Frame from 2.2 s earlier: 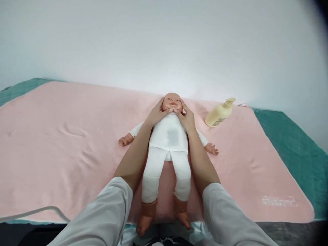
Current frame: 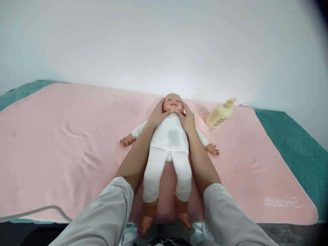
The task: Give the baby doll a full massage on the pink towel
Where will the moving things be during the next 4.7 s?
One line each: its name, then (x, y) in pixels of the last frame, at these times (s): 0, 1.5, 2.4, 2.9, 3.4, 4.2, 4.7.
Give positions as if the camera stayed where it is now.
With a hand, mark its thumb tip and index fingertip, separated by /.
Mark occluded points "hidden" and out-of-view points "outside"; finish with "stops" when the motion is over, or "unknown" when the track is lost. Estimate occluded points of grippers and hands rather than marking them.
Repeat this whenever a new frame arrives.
left hand: (173, 110)/(165, 98) (169, 108)/(162, 97) (166, 108)/(160, 99) (157, 97)/(159, 99) (208, 99)/(208, 107) (225, 92)/(226, 102) (226, 94)/(226, 102)
right hand: (176, 109)/(180, 100) (181, 107)/(181, 100) (181, 107)/(183, 100) (192, 102)/(195, 93) (238, 93)/(232, 89) (226, 96)/(219, 94) (231, 92)/(223, 91)

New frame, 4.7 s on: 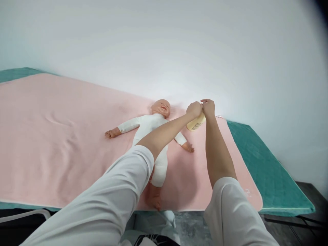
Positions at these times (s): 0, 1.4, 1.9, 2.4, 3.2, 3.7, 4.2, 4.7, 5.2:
right hand: (205, 103)/(200, 102) (161, 106)/(163, 97) (174, 123)/(158, 119) (148, 143)/(144, 134) (162, 128)/(163, 121) (173, 124)/(171, 118) (172, 124)/(171, 117) (154, 140)/(148, 136) (155, 135)/(151, 126)

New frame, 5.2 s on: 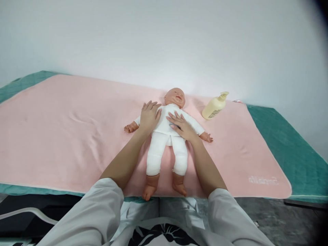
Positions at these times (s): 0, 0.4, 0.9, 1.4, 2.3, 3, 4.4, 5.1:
left hand: (160, 110)/(162, 105) (163, 110)/(165, 109) (180, 133)/(183, 134) (176, 125)/(180, 120) (163, 113)/(165, 107) (163, 113)/(166, 107) (172, 119)/(176, 115) (160, 112)/(164, 109)
right hand: (171, 126)/(166, 117) (178, 119)/(177, 111) (181, 120)/(182, 114) (185, 117)/(183, 113) (179, 125)/(169, 124) (175, 120)/(171, 113) (186, 116)/(182, 112) (174, 130)/(164, 130)

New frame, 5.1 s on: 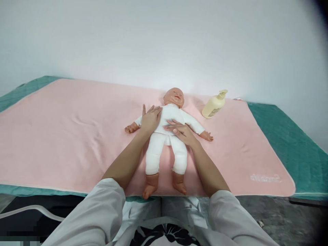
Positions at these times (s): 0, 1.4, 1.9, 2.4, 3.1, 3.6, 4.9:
left hand: (160, 112)/(163, 109) (161, 113)/(165, 109) (160, 114)/(164, 109) (159, 113)/(160, 105) (133, 115)/(131, 115) (128, 117)/(124, 127) (131, 112)/(121, 105)
right hand: (173, 130)/(163, 130) (182, 119)/(184, 113) (182, 120)/(184, 114) (183, 119)/(186, 112) (203, 128)/(205, 123) (205, 139)/(209, 134) (216, 118)/(220, 114)

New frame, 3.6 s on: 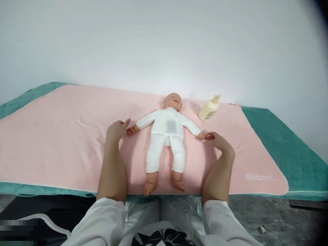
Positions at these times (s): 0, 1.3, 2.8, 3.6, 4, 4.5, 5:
left hand: (129, 119)/(126, 128) (133, 115)/(124, 108) (163, 127)/(166, 124) (132, 123)/(127, 116) (132, 130)/(126, 126) (131, 122)/(126, 116) (156, 123)/(156, 116)
right hand: (202, 140)/(206, 136) (211, 120)/(215, 117) (178, 131)/(175, 123) (208, 133)/(210, 126) (206, 136)/(209, 131) (208, 125)/(215, 118) (183, 130)/(180, 124)

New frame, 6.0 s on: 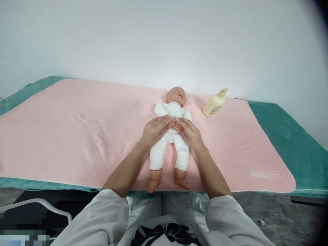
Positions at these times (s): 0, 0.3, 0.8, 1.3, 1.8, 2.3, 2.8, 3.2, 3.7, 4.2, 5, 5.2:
left hand: (169, 126)/(172, 119) (157, 118)/(152, 109) (135, 111)/(130, 104) (130, 124)/(127, 120) (133, 123)/(128, 119) (133, 123)/(128, 119) (134, 125)/(129, 118) (154, 114)/(150, 104) (174, 127)/(177, 123) (170, 125)/(172, 119) (134, 129)/(129, 123) (133, 130)/(129, 124)
right hand: (181, 129)/(176, 119) (195, 123)/(196, 112) (212, 128)/(214, 119) (211, 132)/(212, 126) (210, 131)/(212, 125) (211, 131)/(213, 125) (210, 133)/(215, 124) (200, 126)/(197, 117) (182, 132)/(177, 124) (185, 130)/(182, 121) (212, 137)/(219, 127) (211, 138)/(216, 130)

